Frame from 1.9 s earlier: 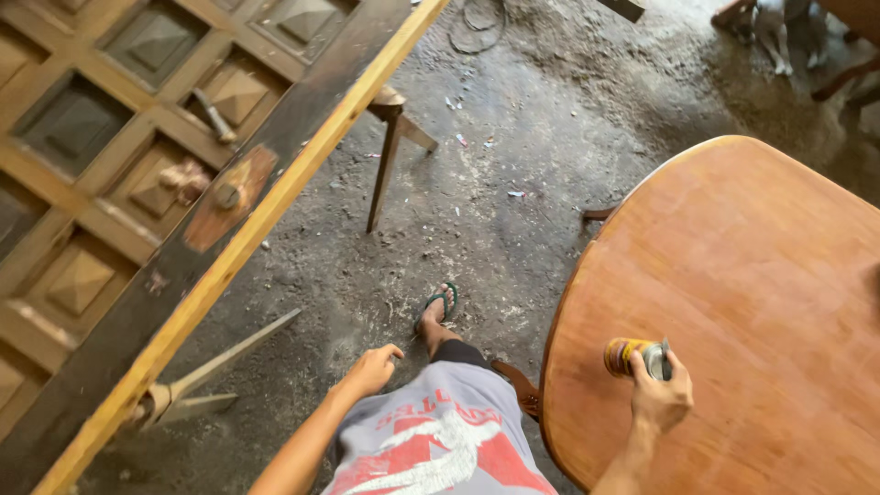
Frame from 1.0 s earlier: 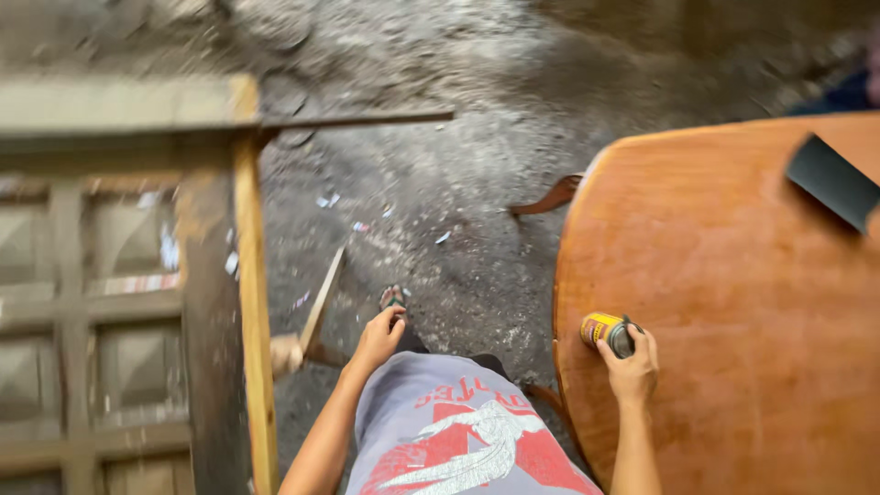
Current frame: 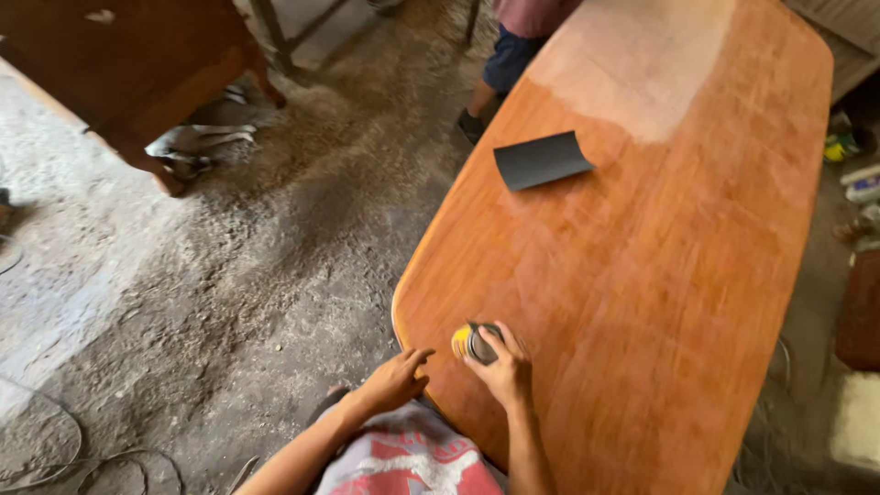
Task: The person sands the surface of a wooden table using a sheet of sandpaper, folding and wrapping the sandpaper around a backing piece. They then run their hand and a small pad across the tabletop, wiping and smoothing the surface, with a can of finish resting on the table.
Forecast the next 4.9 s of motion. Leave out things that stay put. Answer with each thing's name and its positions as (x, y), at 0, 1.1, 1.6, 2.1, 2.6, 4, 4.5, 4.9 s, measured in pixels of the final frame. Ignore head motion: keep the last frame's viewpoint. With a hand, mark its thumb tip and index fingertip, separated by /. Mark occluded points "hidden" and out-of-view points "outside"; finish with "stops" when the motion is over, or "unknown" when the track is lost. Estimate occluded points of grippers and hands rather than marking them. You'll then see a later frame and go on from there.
small yellow tin can: (472, 342) (543, 279) (544, 281) (552, 270) (588, 209) (589, 220) stops
dark sandpaper sheet: (542, 161) (542, 161) (542, 161) (566, 183) (518, 162) (485, 297) stops
small metal knife: (481, 337) (563, 270) (559, 276) (563, 264) (603, 201) (606, 214) stops
left hand: (424, 379)/(432, 350) (408, 256)/(421, 243) (481, 235)/(493, 220) (520, 198)/(523, 192) (465, 176)/(465, 176) (456, 263)/(464, 271) (469, 265)/(471, 268) (442, 287)/(463, 303)
right hand: (469, 358)/(484, 329) (540, 278)/(566, 276) (530, 289)/(554, 284) (536, 287)/(565, 286) (575, 218)/(604, 217) (431, 326)/(474, 337) (446, 328)/(470, 341) (465, 328)/(485, 361)

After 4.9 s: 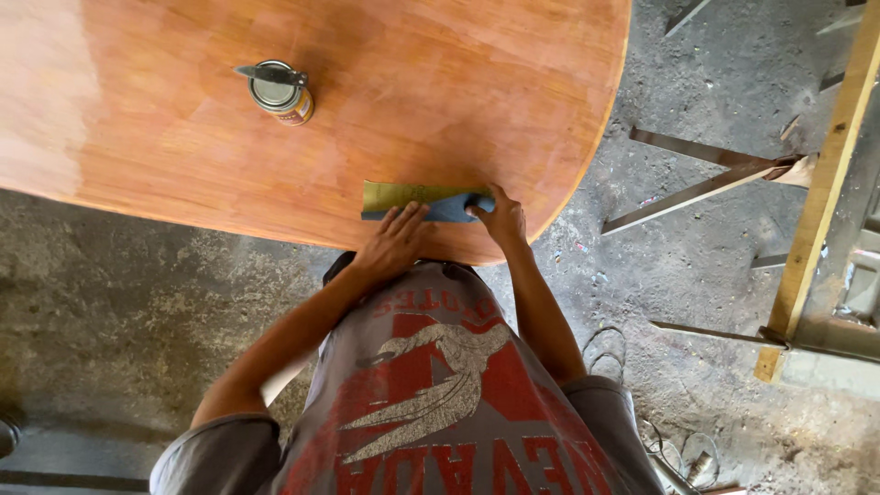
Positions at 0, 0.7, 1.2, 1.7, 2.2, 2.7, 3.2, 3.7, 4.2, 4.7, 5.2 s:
dark sandpaper sheet: (426, 203) (430, 202) (431, 203) (431, 204) (430, 206) (426, 204) (429, 209) (427, 208) (431, 199) (444, 219) (472, 193)
left hand: (418, 242)/(430, 215) (423, 238)/(438, 206) (426, 250)/(438, 213) (422, 247)/(438, 214) (422, 249)/(435, 216) (426, 253)/(436, 217) (424, 266)/(433, 230) (419, 234)/(433, 210) (418, 218)/(429, 200) (423, 243)/(431, 226) (470, 215)/(476, 231)
right hand: (461, 206)/(486, 173) (421, 244)/(436, 198) (423, 243)/(434, 198) (422, 241)/(436, 197) (420, 240)/(434, 198) (418, 244)/(430, 200) (421, 257)/(434, 209) (467, 227)/(476, 219) (439, 232)/(435, 232) (449, 211)/(442, 226) (484, 216)/(470, 232)

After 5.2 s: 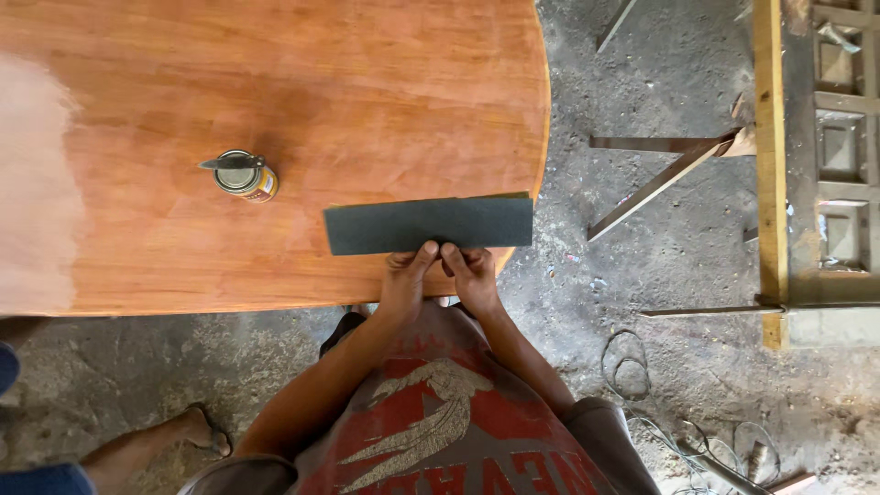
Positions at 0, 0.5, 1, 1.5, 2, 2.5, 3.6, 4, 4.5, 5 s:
dark sandpaper sheet: (429, 224) (422, 234) (387, 243) (383, 243) (391, 227) (377, 229) (336, 255) (318, 265) (328, 251) (389, 220)
left hand: (433, 244)/(443, 258) (443, 268)/(445, 257) (430, 263)/(431, 256) (431, 261)/(432, 251) (436, 264)/(440, 259) (434, 264)/(437, 257) (430, 266)/(429, 261) (421, 273)/(419, 262) (427, 269)/(425, 256) (420, 251)/(425, 262)
right hand: (448, 243)/(440, 261) (469, 258)/(467, 279) (452, 260)/(442, 255) (444, 258)/(436, 254) (457, 256)/(449, 259) (461, 256)/(452, 256) (470, 259)/(465, 269) (460, 269)/(460, 268) (455, 273)/(456, 270) (488, 256)/(483, 261)

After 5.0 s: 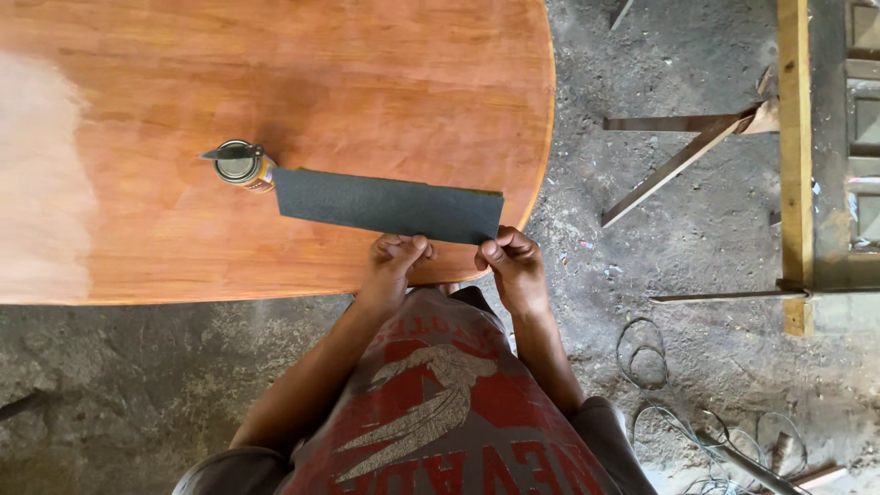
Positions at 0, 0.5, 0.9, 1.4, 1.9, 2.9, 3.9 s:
dark sandpaper sheet: (389, 206) (389, 221) (417, 223) (431, 224) (439, 228) (455, 220) (464, 222)
left hand: (421, 238)/(427, 249) (436, 249)/(443, 256) (422, 251)/(425, 236) (433, 251)/(440, 256) (438, 249)/(439, 253) (427, 249)/(425, 247) (434, 252)/(434, 244)
right hand: (490, 242)/(485, 247) (454, 251)/(448, 254) (471, 249)/(475, 253) (453, 251)/(454, 250) (452, 255)/(449, 255) (456, 244)/(452, 241) (449, 250)/(454, 248)

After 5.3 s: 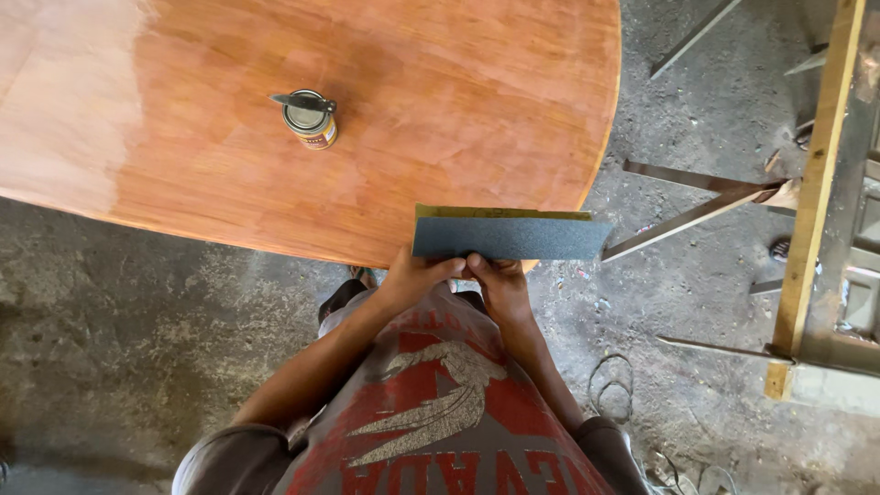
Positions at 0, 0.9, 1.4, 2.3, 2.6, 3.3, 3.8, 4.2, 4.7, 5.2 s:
dark sandpaper sheet: (509, 234) (484, 247) (426, 233) (316, 227) (316, 227) (316, 227) (316, 227) (316, 227) (312, 235) (317, 237)
small metal knife: (303, 102) (303, 102) (303, 102) (293, 101) (331, 104) (342, 137) (338, 142) (371, 194) (425, 284) (392, 285)
left hand: (460, 260)/(463, 246) (410, 270)/(405, 278) (372, 269)/(367, 275) (280, 211)/(261, 190) (324, 144)/(303, 112) (357, 126)/(357, 112) (363, 122)/(364, 110) (369, 143)/(372, 113) (392, 233)/(394, 211) (387, 261)/(381, 251)
right hand: (478, 259)/(472, 254) (424, 268)/(425, 270) (446, 265)/(442, 256) (305, 101)/(322, 64) (346, 108)/(350, 99) (359, 156)/(342, 130) (355, 149)/(348, 127) (384, 200)/(386, 182) (426, 297)/(427, 290) (402, 292)/(397, 303)

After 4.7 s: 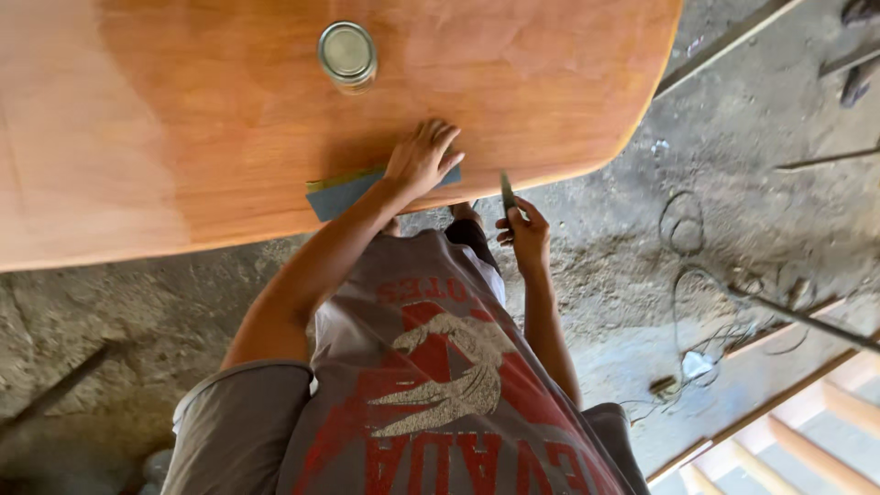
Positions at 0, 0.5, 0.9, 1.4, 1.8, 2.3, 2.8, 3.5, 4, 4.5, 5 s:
dark sandpaper sheet: (381, 188) (382, 189) (375, 192) (378, 194) (380, 193) (380, 193) (381, 192) (415, 198) stops
small metal knife: (507, 197) (474, 210) (464, 203) (476, 202) (470, 206) (466, 208) (461, 213) (473, 222) (472, 224) (463, 226) (448, 227)
left hand: (458, 154)/(451, 128) (460, 186)/(449, 178) (451, 186)/(438, 177) (456, 187)/(444, 178) (457, 186)/(449, 171) (462, 187)/(451, 170) (459, 185)/(451, 169) (476, 184)/(461, 169) (456, 183)/(447, 159) stops
right hand: (512, 209)/(508, 201) (485, 212)/(482, 225) (471, 199)/(472, 211) (486, 200)/(488, 215) (466, 205)/(471, 219) (465, 209)/(475, 219) (455, 215)/(465, 225) (479, 218)/(479, 231) (475, 223)/(480, 236) (470, 230)/(475, 240) (459, 229)/(462, 239)

